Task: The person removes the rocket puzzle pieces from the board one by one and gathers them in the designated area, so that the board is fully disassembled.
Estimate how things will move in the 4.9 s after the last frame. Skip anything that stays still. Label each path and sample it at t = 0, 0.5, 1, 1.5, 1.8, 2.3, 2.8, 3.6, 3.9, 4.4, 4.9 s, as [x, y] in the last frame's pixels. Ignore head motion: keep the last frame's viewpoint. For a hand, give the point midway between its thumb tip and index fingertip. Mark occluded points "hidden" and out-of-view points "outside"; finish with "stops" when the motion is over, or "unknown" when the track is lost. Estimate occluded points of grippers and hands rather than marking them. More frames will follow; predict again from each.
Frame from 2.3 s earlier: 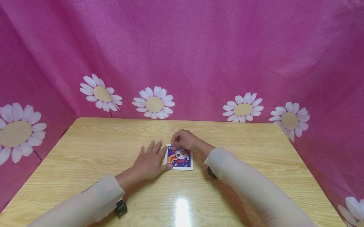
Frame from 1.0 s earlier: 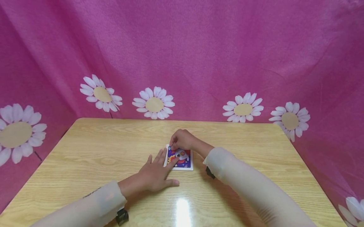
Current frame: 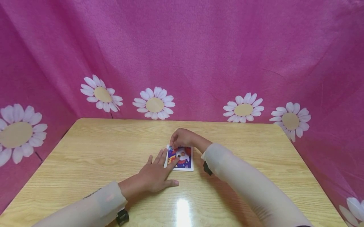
blue and red corner puzzle piece: [171, 149] [172, 149] [172, 149] [172, 148] [172, 148] [172, 147] [174, 146] [191, 145] [197, 146] [205, 146] [206, 147]
right hand: [175, 146] [176, 146] [175, 146] [175, 145] [176, 145] [176, 144] [178, 143] [193, 142] [199, 143] [207, 143] [208, 143]

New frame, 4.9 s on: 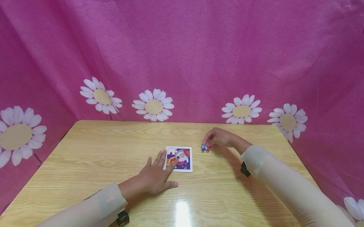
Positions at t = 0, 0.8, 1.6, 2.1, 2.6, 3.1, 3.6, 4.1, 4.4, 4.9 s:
right hand: [206, 144] [207, 144] [208, 145] [205, 142] [198, 142] [186, 144] [183, 145] stops

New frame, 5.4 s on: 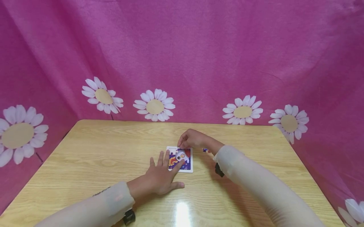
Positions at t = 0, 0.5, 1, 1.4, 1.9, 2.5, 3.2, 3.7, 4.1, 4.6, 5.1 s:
white and purple edge puzzle piece: [180, 152] [180, 152] [180, 152] [180, 151] [179, 151] [179, 151] [180, 150] [184, 149] [189, 149] [197, 148] [204, 147]
right hand: [182, 146] [182, 147] [182, 147] [182, 147] [181, 147] [182, 146] [183, 146] [186, 144] [191, 144] [198, 143] [205, 143]

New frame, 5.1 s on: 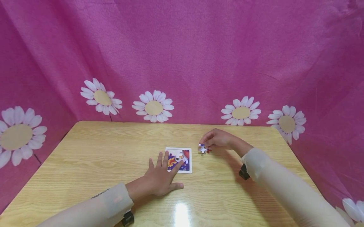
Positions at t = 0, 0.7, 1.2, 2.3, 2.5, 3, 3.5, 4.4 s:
white and purple edge puzzle piece: [202, 148] [212, 148] [217, 149] [219, 150] stops
right hand: [203, 144] [212, 143] [217, 144] [220, 145] [220, 145] [220, 145] [220, 145] [213, 142]

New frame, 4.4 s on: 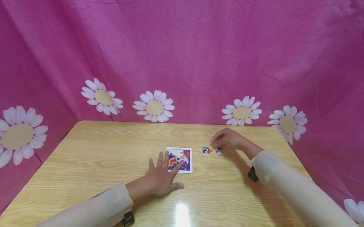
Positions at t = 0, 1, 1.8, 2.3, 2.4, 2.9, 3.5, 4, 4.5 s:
right hand: [213, 142] [198, 144] [190, 146] [190, 147] stops

